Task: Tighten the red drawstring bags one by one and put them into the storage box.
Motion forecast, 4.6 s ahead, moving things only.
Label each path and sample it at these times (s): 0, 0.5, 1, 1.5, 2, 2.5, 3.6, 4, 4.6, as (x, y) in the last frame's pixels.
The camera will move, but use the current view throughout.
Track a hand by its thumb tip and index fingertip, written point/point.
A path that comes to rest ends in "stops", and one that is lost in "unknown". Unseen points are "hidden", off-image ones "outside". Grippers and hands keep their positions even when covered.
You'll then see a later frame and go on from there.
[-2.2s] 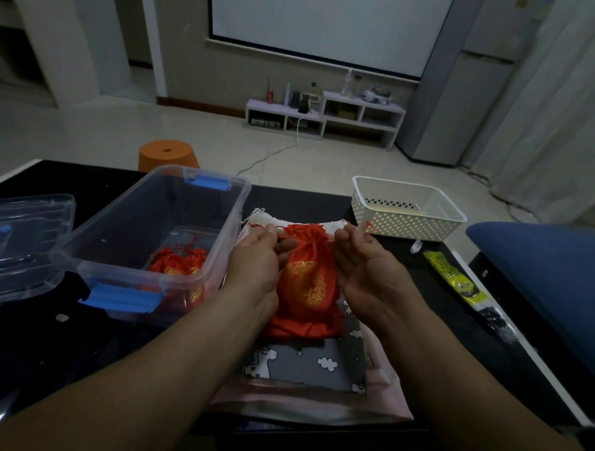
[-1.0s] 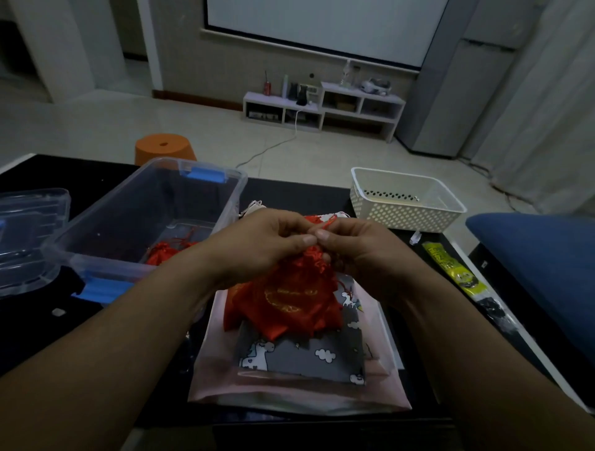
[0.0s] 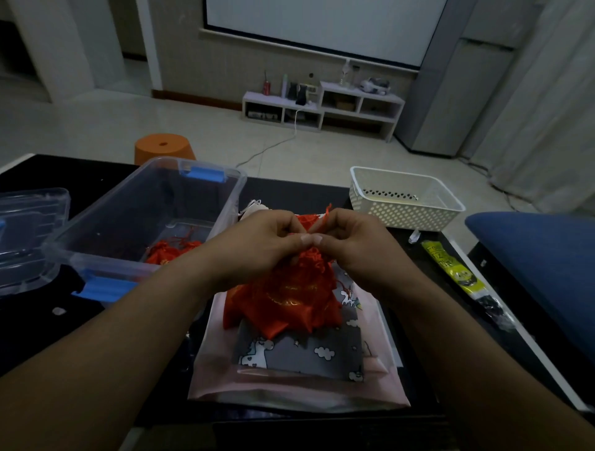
red drawstring bag with gold emblem: (296, 288) (297, 290) (296, 292) (300, 291) (302, 289) (306, 287) (314, 288) (313, 285) (326, 280)
left hand: (312, 233)/(308, 245) (307, 227)/(315, 236) (302, 237)/(303, 251) (314, 241)/(312, 248) (316, 245)/(308, 252) (310, 248)/(320, 250) (314, 247)/(319, 249) (308, 246)/(310, 251) (314, 241)/(314, 253)
right hand: (311, 236)/(309, 235) (315, 236)/(312, 232) (311, 237)/(309, 235) (319, 232)/(315, 229) (317, 233)/(311, 231) (315, 241)/(311, 239) (313, 238)/(309, 236) (309, 237)/(304, 232) (330, 219)/(325, 220)

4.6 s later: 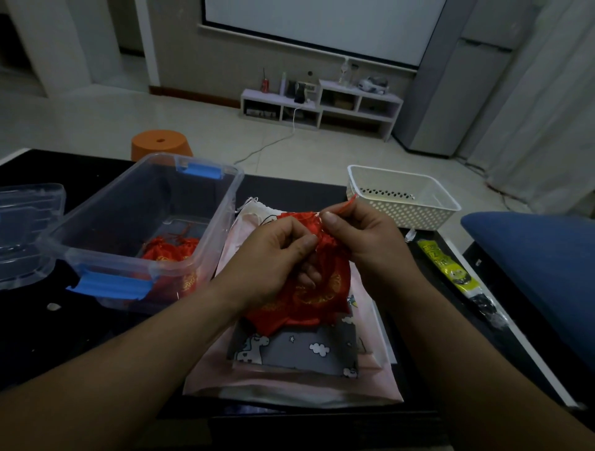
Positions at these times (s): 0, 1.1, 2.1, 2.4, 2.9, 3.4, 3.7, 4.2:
red drawstring bag with gold emblem: (322, 277) (171, 182) (167, 248) stops
red drawstring bag with gold emblem: hidden (252, 290) (279, 291) (286, 297) (302, 269) (299, 282) (307, 277) (303, 275)
left hand: (310, 238)/(310, 251) (153, 143)/(163, 154) (282, 265)/(276, 248) (289, 253)/(278, 257) (294, 237)/(305, 223) (290, 233)/(299, 239) (286, 224)/(296, 228) (277, 226)/(290, 232)
right hand: (326, 217)/(321, 218) (220, 196)/(211, 187) (329, 244)/(334, 265) (321, 267)/(332, 294) (323, 222)/(307, 239) (316, 235)/(304, 243) (324, 232)/(311, 238) (346, 226)/(319, 232)

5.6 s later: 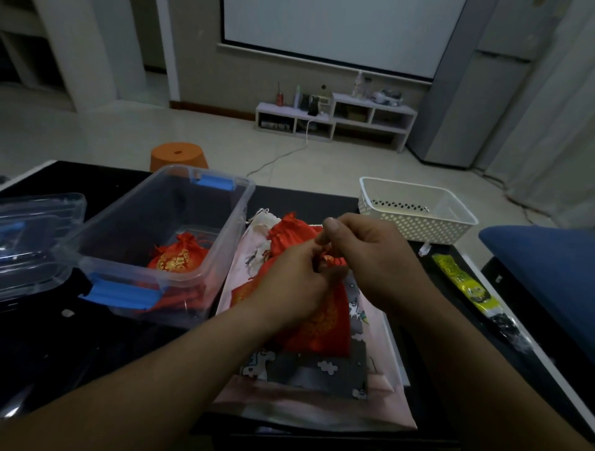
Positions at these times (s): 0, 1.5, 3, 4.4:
red drawstring bag with gold emblem: (321, 318) (328, 324) (314, 330) (330, 337)
left hand: (341, 261)/(350, 254) (297, 224)/(309, 265) (313, 260)/(312, 269) (321, 277)/(319, 280)
right hand: (331, 218)/(319, 241) (326, 267)/(327, 264) (326, 265)/(322, 269) (327, 269)/(324, 269)

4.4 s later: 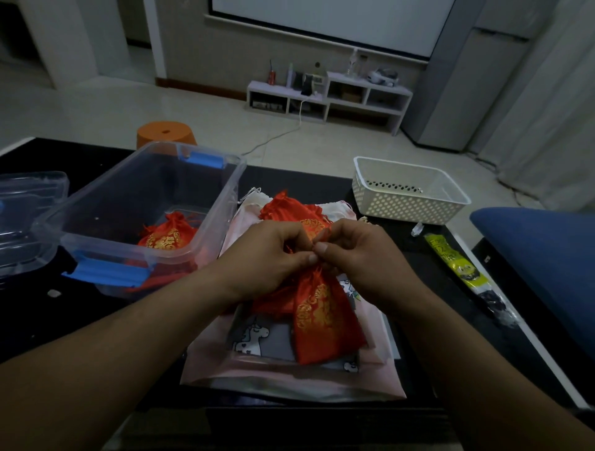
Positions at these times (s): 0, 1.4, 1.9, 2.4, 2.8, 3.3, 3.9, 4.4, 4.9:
red drawstring bag with gold emblem: (323, 313) (298, 314) (311, 313) (307, 291) (308, 287) (312, 277) (184, 164) (165, 236) (165, 236)
left hand: (315, 254)/(312, 257) (309, 256)/(314, 249) (307, 242)/(304, 252) (294, 228)/(294, 240) (286, 222)/(291, 233) (310, 234)/(314, 244) (163, 128)/(170, 129) (177, 145)/(178, 134) (288, 289)/(271, 256)
right hand: (320, 246)/(318, 246) (317, 258)/(318, 263) (319, 255)/(317, 262) (334, 247)/(328, 252) (329, 240)/(327, 248) (322, 222)/(317, 227) (215, 157)/(224, 140) (261, 171)/(257, 164) (334, 225)/(326, 234)

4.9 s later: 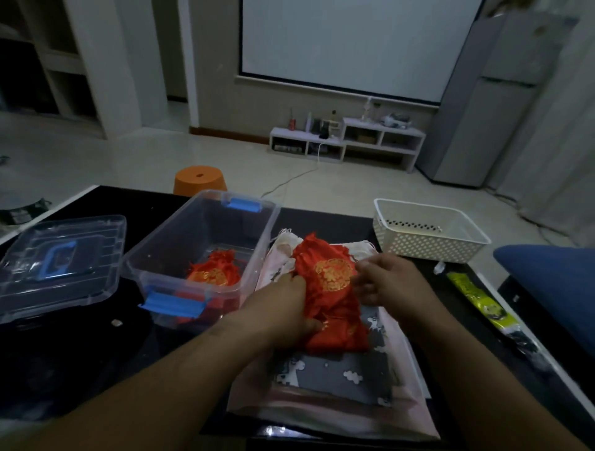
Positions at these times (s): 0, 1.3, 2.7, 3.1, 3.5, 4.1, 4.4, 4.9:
red drawstring bag with gold emblem: (332, 276) (335, 302) (337, 312) (327, 315) (314, 313) (322, 312) (307, 313) (311, 312)
left hand: (322, 323)/(305, 292) (323, 254)/(333, 268) (346, 255)/(357, 262) (341, 245)/(349, 258) (341, 246)/(349, 264) (318, 235)/(340, 272) (357, 223)/(349, 249) (362, 239)/(348, 229)
right hand: (362, 265)/(355, 273) (355, 258)/(343, 262) (347, 247)/(343, 248) (349, 270)/(344, 251) (338, 271)/(334, 257) (351, 268)/(334, 274) (343, 273)/(334, 278) (348, 270)/(341, 280)

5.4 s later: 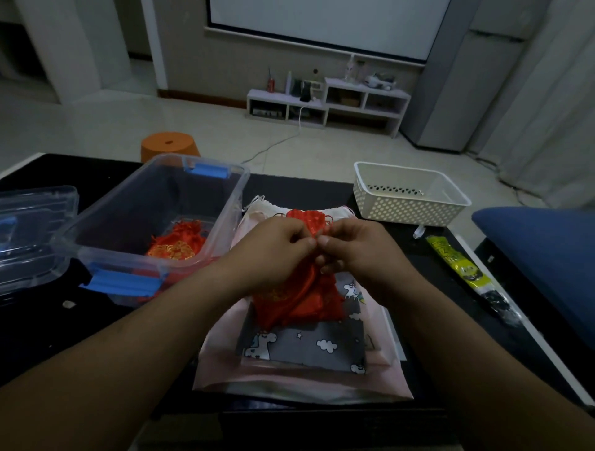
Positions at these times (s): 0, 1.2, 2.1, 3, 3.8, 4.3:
red drawstring bag with gold emblem: (286, 288) (280, 291) (283, 290) (301, 261) (185, 240) (185, 240)
red drawstring bag with gold emblem: (243, 276) (243, 276) (243, 276) (243, 276) (243, 276) (280, 258)
left hand: (313, 237)/(309, 253) (309, 251)/(300, 256) (311, 243)/(304, 252) (305, 221)/(300, 224) (157, 176)/(145, 152) (267, 209)/(267, 208)
right hand: (323, 242)/(318, 246) (317, 245)/(313, 244) (320, 236)/(317, 237) (321, 200)/(311, 214) (203, 172)/(223, 179) (307, 227)/(313, 233)

